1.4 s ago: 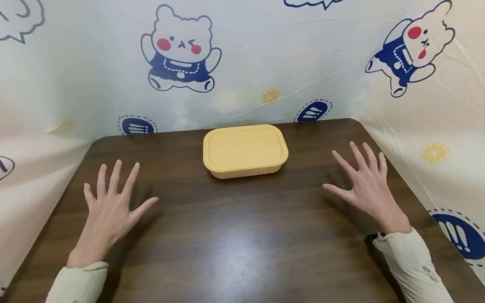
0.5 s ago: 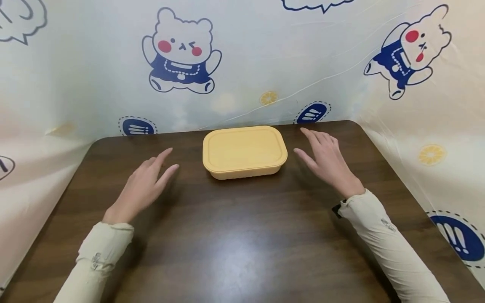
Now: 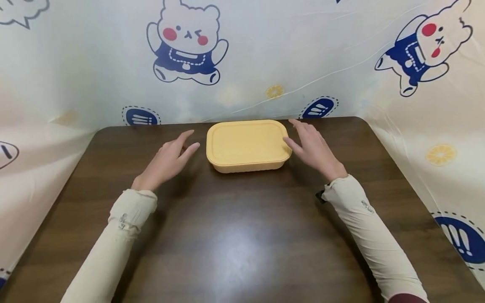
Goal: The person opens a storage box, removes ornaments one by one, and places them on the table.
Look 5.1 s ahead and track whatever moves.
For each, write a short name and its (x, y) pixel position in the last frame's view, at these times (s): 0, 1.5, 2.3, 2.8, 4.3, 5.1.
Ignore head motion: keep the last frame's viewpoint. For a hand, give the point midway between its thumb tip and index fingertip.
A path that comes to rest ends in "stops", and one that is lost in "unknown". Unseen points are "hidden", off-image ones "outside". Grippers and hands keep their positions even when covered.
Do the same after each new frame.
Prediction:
yellow plastic lid: (249, 142) (245, 142) (246, 137) (249, 141) (252, 204) (251, 202)
left hand: (188, 139) (201, 143) (201, 139) (201, 143) (199, 207) (202, 205)
right hand: (279, 130) (274, 139) (277, 136) (280, 139) (289, 205) (285, 208)

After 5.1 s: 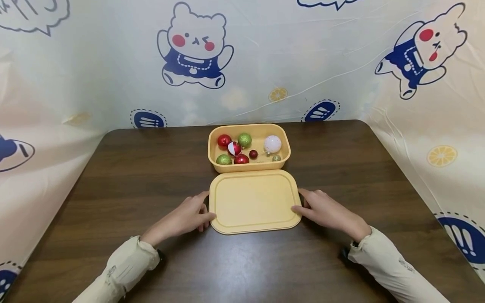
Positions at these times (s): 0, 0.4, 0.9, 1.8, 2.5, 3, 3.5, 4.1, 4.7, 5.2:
white ball ornament: (273, 144) (273, 144) (273, 144) (272, 144) (272, 147) (272, 140) (282, 131) (301, 126) (314, 136) (313, 141)
left hand: (207, 203) (207, 201) (201, 178) (209, 153) stops
right hand: (288, 206) (286, 201) (287, 176) (264, 140) (265, 145) (265, 139) (274, 129) (295, 124) (308, 132) (308, 137)

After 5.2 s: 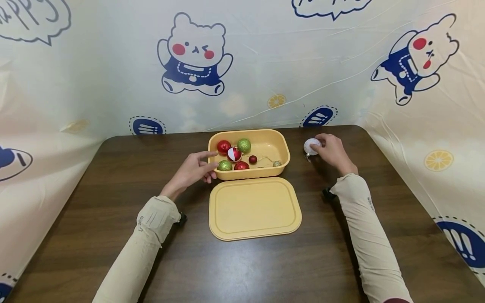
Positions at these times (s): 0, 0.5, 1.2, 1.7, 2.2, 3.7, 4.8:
small gold ball ornament: (277, 163) (277, 163) (277, 163) (277, 163) (277, 163) (271, 164) (282, 155)
right hand: (307, 142) (307, 136) (281, 138) (264, 144) (263, 152) (261, 162) (268, 155)

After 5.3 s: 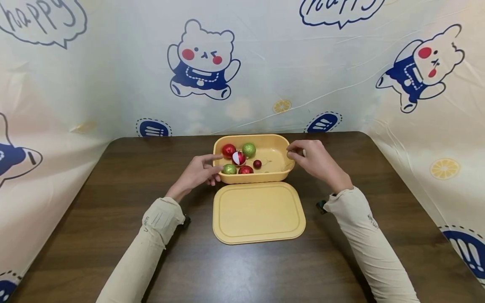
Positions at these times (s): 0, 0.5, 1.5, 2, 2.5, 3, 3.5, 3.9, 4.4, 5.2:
small gold ball ornament: (295, 156) (312, 161) (317, 167) stops
right hand: (280, 153) (297, 151) (308, 165) (309, 161) (295, 153) (273, 153) (244, 160) (236, 167) stops

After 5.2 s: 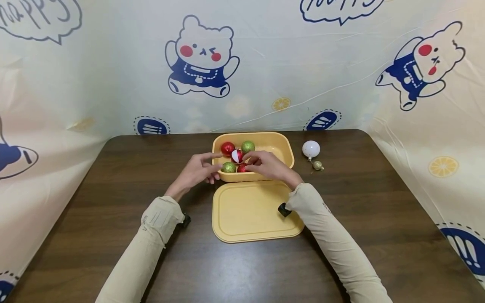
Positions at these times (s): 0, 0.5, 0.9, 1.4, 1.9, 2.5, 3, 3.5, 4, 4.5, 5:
shiny red ball ornament: (243, 168) (246, 168) (249, 164) (259, 154) (280, 142) (295, 140) (294, 144) (294, 147) (295, 147) stops
right hand: (237, 164) (237, 166) (240, 159) (248, 150) (270, 138) (286, 139) (286, 143) (284, 145) (288, 143) (278, 140) (258, 150)

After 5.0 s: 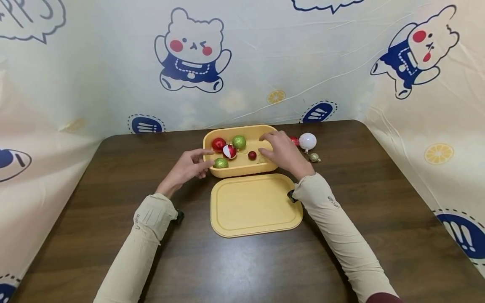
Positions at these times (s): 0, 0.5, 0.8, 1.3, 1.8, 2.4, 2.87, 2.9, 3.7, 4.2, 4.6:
small gold ball ornament: hidden hidden hidden hidden (253, 161) (261, 145) (270, 147) (271, 147) (291, 149) (304, 152) (299, 160)
right hand: (253, 145) (248, 159) (248, 164) (246, 163) (244, 158) (254, 141) (264, 143) (264, 143) (285, 146) (297, 149) (291, 159)

